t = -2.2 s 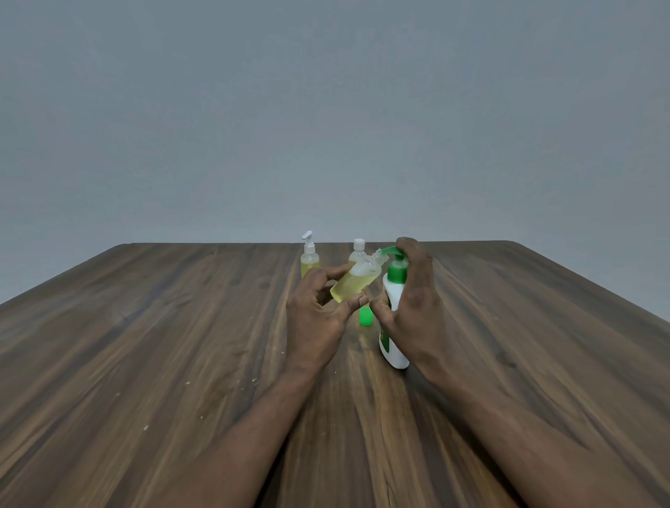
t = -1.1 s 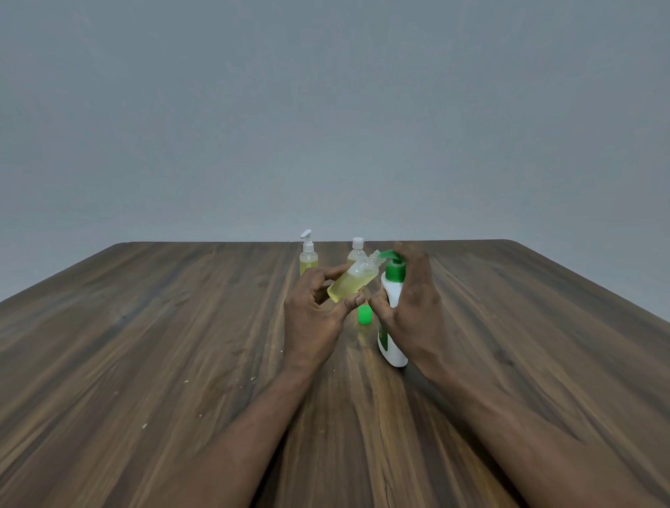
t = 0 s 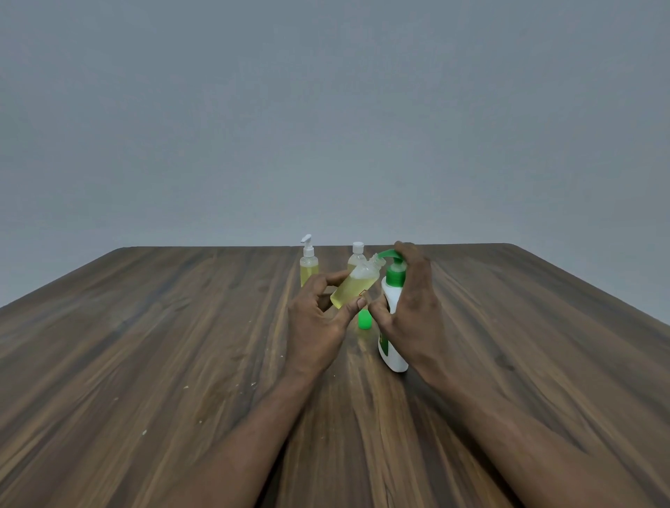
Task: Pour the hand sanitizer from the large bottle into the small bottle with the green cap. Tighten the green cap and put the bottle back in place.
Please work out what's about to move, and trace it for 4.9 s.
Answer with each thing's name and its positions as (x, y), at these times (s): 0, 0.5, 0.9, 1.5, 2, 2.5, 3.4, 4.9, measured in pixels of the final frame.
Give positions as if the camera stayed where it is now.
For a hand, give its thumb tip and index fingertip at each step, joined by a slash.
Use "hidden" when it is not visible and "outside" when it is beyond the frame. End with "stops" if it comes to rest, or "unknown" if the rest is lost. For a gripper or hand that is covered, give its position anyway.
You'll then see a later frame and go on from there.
small clear bottle with red-and-white label: (355, 284) (358, 290) (358, 284) (356, 284) (355, 286) (363, 287) (333, 322) (333, 322)
small green screw cap: (364, 319) (364, 319) (364, 319) (364, 319) (364, 319) (364, 319) (364, 319) (366, 300)
large white sanitizer bottle with green pump: (394, 314) (393, 315) (393, 315) (393, 315) (393, 315) (393, 315) (396, 313) (440, 299)
left hand: (363, 296)/(352, 274) (369, 301)/(355, 289) (364, 299)/(351, 279) (364, 295)/(350, 274) (364, 298)/(350, 277) (368, 301)/(358, 284) (344, 336)/(336, 317) (340, 339)/(332, 317)
right hand: (370, 291)/(397, 246) (370, 294)/(398, 246) (368, 291)/(397, 244) (370, 293)/(394, 249) (372, 295)/(391, 256) (377, 297)/(400, 241) (378, 321)/(395, 323) (359, 305)/(355, 287)

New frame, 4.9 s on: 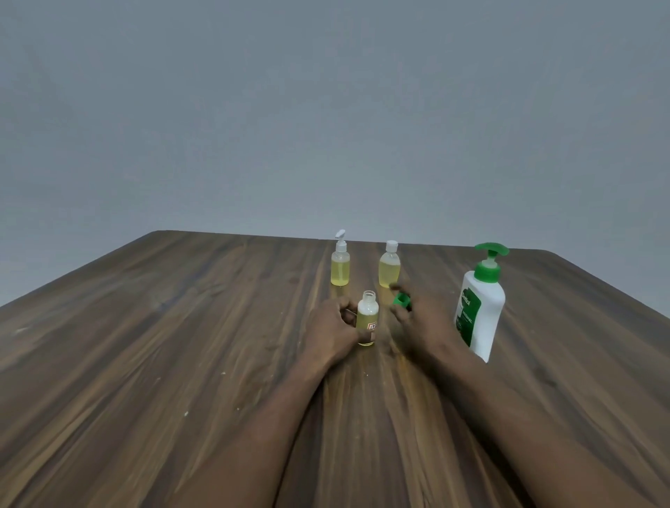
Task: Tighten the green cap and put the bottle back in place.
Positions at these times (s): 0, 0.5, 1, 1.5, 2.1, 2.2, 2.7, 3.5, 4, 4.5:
small clear bottle with red-and-white label: (366, 320) (367, 319) (367, 321) (367, 321) (366, 322) (367, 321) (368, 322) (327, 275) (302, 262) (302, 267)
small green screw cap: (402, 302) (386, 279) (367, 291) (369, 293) (368, 297) (368, 297) (368, 291) (326, 250) (302, 242) (301, 245)
left hand: (373, 338)/(365, 316) (371, 339)/(365, 319) (372, 337)/(366, 315) (373, 337)/(365, 318) (372, 339)/(364, 319) (373, 338)/(364, 319) (372, 337)/(366, 318) (333, 291)/(328, 278) (305, 277)/(298, 267) (303, 279)/(295, 266)
right hand: (393, 306)/(390, 287) (385, 289)/(374, 264) (371, 293)/(361, 286) (369, 292)/(364, 283) (349, 284)/(388, 294) (348, 282)/(384, 292) (363, 297)/(364, 285) (424, 343)/(415, 313) (462, 367)/(450, 355) (459, 360)/(457, 350)

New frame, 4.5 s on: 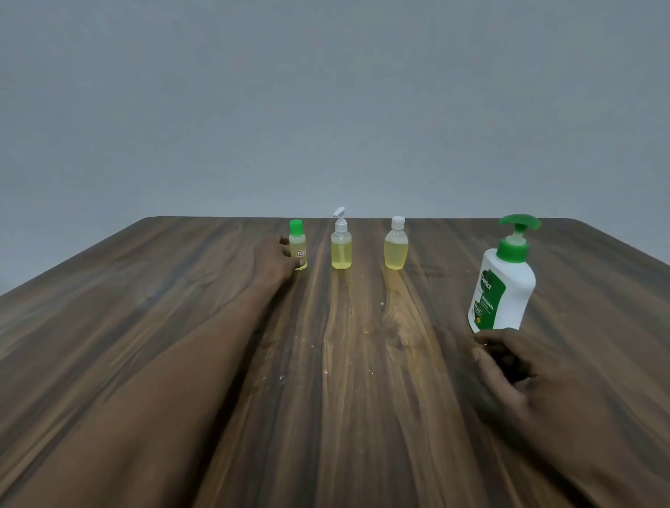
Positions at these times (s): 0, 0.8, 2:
large white sanitizer bottle with green pump: (502, 285) (492, 285) (452, 234)
left hand: (300, 264)/(292, 250) (305, 327)/(295, 299) (319, 338)/(319, 314)
right hand: (481, 358)/(478, 346) (483, 290)/(499, 287) (442, 240)/(463, 235)

